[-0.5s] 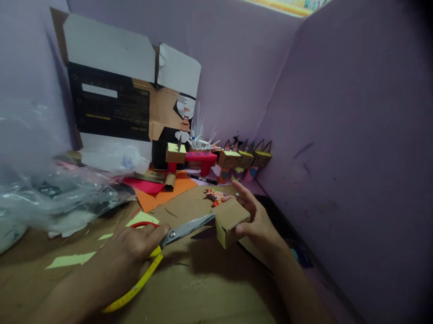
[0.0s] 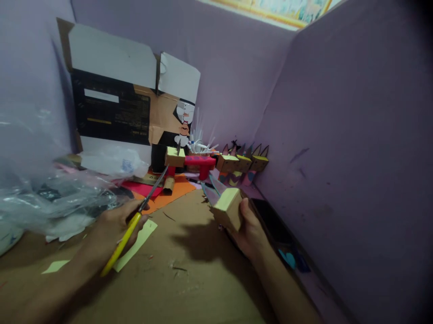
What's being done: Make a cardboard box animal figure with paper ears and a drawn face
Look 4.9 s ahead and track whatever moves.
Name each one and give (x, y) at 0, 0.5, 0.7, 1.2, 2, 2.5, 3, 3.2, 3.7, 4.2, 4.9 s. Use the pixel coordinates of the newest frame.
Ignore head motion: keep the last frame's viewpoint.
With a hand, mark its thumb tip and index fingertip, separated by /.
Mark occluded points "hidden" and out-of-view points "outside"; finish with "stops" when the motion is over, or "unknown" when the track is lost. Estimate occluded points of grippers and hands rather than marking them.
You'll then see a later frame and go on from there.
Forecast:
scissors with yellow and red handles: (138, 214) (143, 218) (145, 219) (159, 224) (154, 228) (161, 235) (167, 242) stops
small cardboard box with pointed ears and yellow top: (228, 209) (218, 213) (207, 220) (192, 238) (206, 235) (202, 240) (198, 247) stops
right hand: (240, 200)/(228, 195) (223, 213)/(217, 198) (208, 229)/(209, 205) (197, 248)/(192, 219) (206, 227)/(202, 211) (203, 234)/(200, 212) (196, 245)/(193, 220) (194, 248)/(191, 223) (197, 245)/(195, 218) (195, 247)/(194, 217) (195, 247)/(193, 220)

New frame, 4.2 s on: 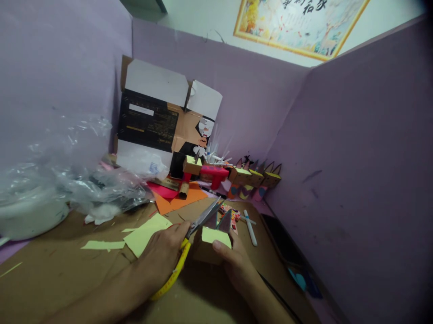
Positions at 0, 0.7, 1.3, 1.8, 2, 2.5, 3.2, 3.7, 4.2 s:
scissors with yellow and red handles: (187, 238) (186, 240) (171, 217) (169, 217) (167, 215) (167, 214) (182, 234) (184, 239) (183, 239)
small cardboard box with pointed ears and yellow top: (214, 245) (214, 245) (216, 241) (224, 233) (228, 233) (242, 219) (249, 231) stops
left hand: (186, 244)/(197, 240) (182, 248)/(194, 243) (176, 218)/(178, 213) (181, 218)/(180, 214) (181, 217)/(178, 211) (180, 214)/(178, 211) (177, 237)/(192, 224) (178, 240)/(193, 227) (174, 240)/(191, 229)
right hand: (213, 243)/(211, 219) (212, 243)/(209, 222) (216, 237)/(214, 216) (219, 240)/(224, 211) (227, 242)/(227, 210) (251, 224)/(246, 205) (261, 235)/(248, 200) (260, 241)/(246, 201) (260, 241)/(246, 203)

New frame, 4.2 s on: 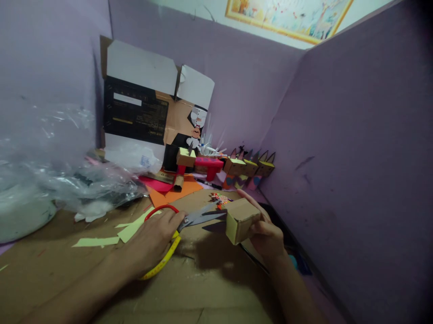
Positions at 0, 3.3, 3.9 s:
scissors with yellow and red handles: (178, 230) hidden (157, 212)
small cardboard box with pointed ears and yellow top: (242, 221) (212, 219) (211, 221)
right hand: (254, 228)/(240, 192) (211, 234)/(218, 212) (211, 237)/(216, 212)

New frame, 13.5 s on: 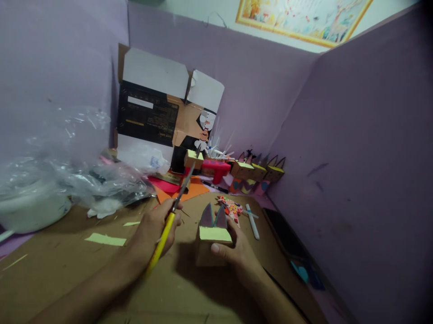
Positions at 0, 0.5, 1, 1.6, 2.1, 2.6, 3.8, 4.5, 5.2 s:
scissors with yellow and red handles: (173, 212) (168, 209) (171, 213) (170, 213) (169, 213) (170, 213) (168, 213) (185, 217) (188, 226)
small cardboard box with pointed ears and yellow top: (213, 245) (212, 241) (226, 231) (227, 227) (229, 222) (234, 220) (231, 219) (202, 219) (222, 230)
left hand: (178, 217)/(181, 211) (183, 210)/(177, 206) (180, 212)/(180, 205) (179, 212)/(180, 206) (179, 211)/(179, 205) (180, 210)/(180, 206) (178, 208)/(177, 204) (209, 228)/(195, 206) (198, 222)/(196, 212)
right hand: (211, 248)/(212, 215) (216, 252)/(217, 213) (234, 238)/(232, 204) (232, 239)/(230, 206) (237, 233)/(235, 204) (243, 229)/(236, 205) (235, 232)/(241, 203) (202, 260)/(216, 233) (223, 234)/(219, 212)

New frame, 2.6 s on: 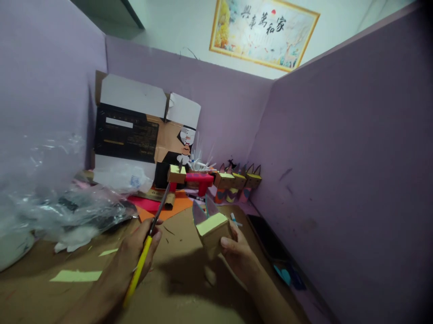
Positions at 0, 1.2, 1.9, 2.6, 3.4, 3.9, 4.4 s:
scissors with yellow and red handles: (150, 235) (148, 235) (165, 237) (170, 246) (163, 242) (157, 237) (171, 250)
small cardboard box with pointed ears and yellow top: (214, 233) (212, 232) (183, 237) (202, 245) (203, 245) (214, 256) (195, 263)
left hand: (161, 230)/(162, 225) (159, 229)/(158, 224) (189, 245)/(176, 223) (180, 240)/(178, 230) (176, 236)/(173, 228) (176, 237)/(168, 221) (196, 270)/(185, 231)
right hand: (222, 242)/(216, 218) (216, 245)/(222, 214) (184, 281)/(198, 249) (202, 250)/(200, 227) (202, 249)/(204, 227) (217, 231)/(193, 245) (200, 248)/(187, 273)

